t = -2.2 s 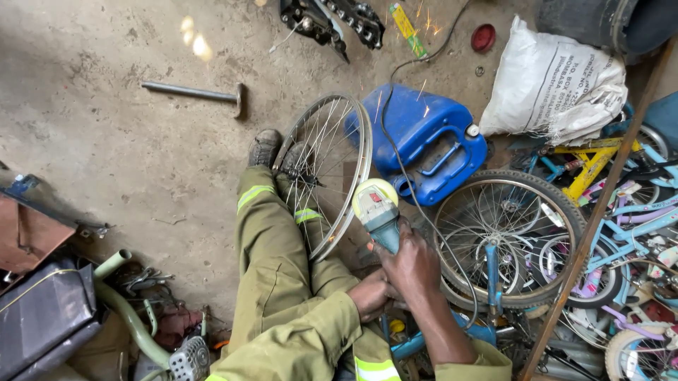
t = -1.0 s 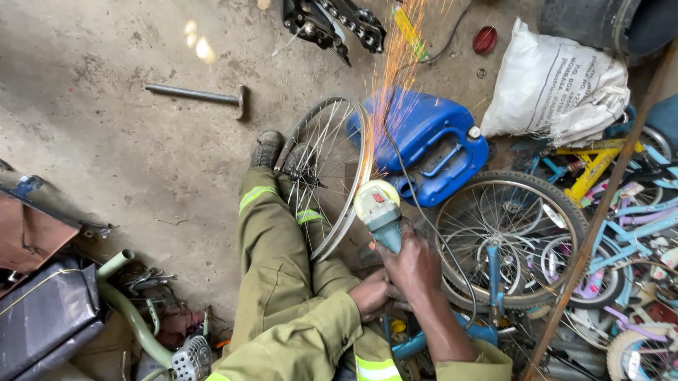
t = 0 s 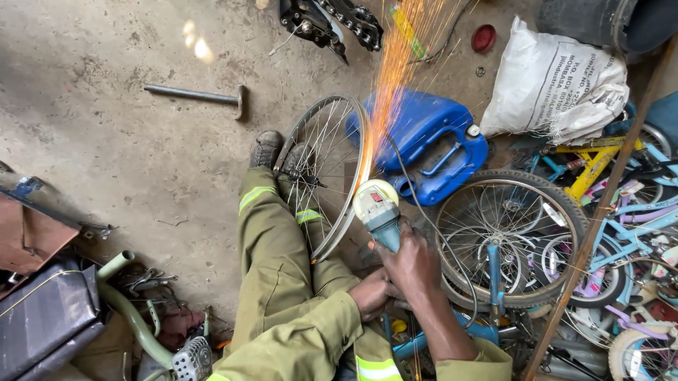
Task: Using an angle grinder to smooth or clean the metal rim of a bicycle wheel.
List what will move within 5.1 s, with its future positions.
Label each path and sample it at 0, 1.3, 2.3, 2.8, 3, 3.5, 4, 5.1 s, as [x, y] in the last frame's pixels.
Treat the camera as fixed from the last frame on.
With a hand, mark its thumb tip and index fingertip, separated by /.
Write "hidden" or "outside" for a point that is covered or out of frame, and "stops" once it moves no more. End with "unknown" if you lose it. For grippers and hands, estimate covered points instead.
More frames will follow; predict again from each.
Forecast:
teal angle grinder with yellow disc: [382, 221] [398, 230] [384, 234] [376, 237] [376, 235] stops
left hand: [405, 295]/[416, 284] [322, 245]/[319, 243] [379, 269]/[391, 291] [379, 270]/[390, 291] [382, 273]/[393, 283] [388, 280]/[393, 285] [388, 276]/[393, 284] [387, 273]/[395, 280]
right hand: [380, 245]/[404, 223] [392, 258]/[420, 235] [385, 258]/[408, 234] [380, 263]/[402, 233] [381, 268]/[402, 232] [377, 265]/[396, 234] stops

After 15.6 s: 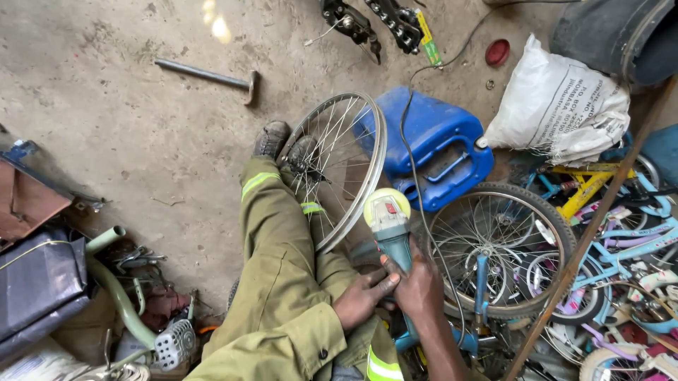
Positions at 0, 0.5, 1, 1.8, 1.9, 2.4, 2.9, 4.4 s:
teal angle grinder with yellow disc: [392, 233] [388, 230] [387, 232] [387, 232] [386, 234] [393, 234] [388, 232] [426, 251]
left hand: [395, 278]/[402, 280] [393, 274]/[399, 277] [390, 275]/[399, 278] [391, 276]/[398, 279] [390, 277]/[397, 279] [394, 281]/[400, 286] [390, 274]/[398, 277] [325, 240]/[309, 222]
right hand: [388, 261]/[402, 239] [388, 260]/[400, 231] [387, 260]/[401, 234] [384, 259]/[400, 235] [384, 260]/[398, 238] [387, 263]/[398, 240] [384, 259]/[402, 233] [418, 273]/[441, 251]

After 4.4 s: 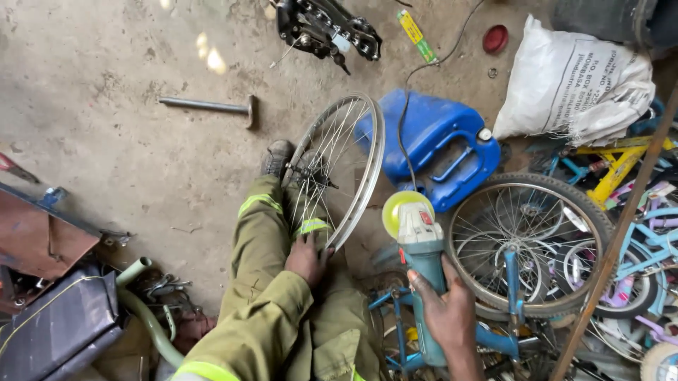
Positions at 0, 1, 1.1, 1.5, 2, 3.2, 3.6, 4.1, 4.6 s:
teal angle grinder with yellow disc: [423, 254] [393, 222] [394, 219] [391, 217] stops
left hand: [329, 251]/[313, 233] [389, 258]/[408, 266] [389, 258]/[406, 263] [398, 278]/[398, 257] [400, 275]/[400, 256] [402, 274]/[402, 256] [401, 274]/[399, 255] [401, 274]/[400, 254] [403, 274]/[411, 262]
right hand: [415, 277]/[440, 252] [388, 245]/[401, 222] [389, 241]/[400, 219] [385, 238]/[402, 218] [386, 237]/[409, 220] [390, 238]/[407, 217] stops

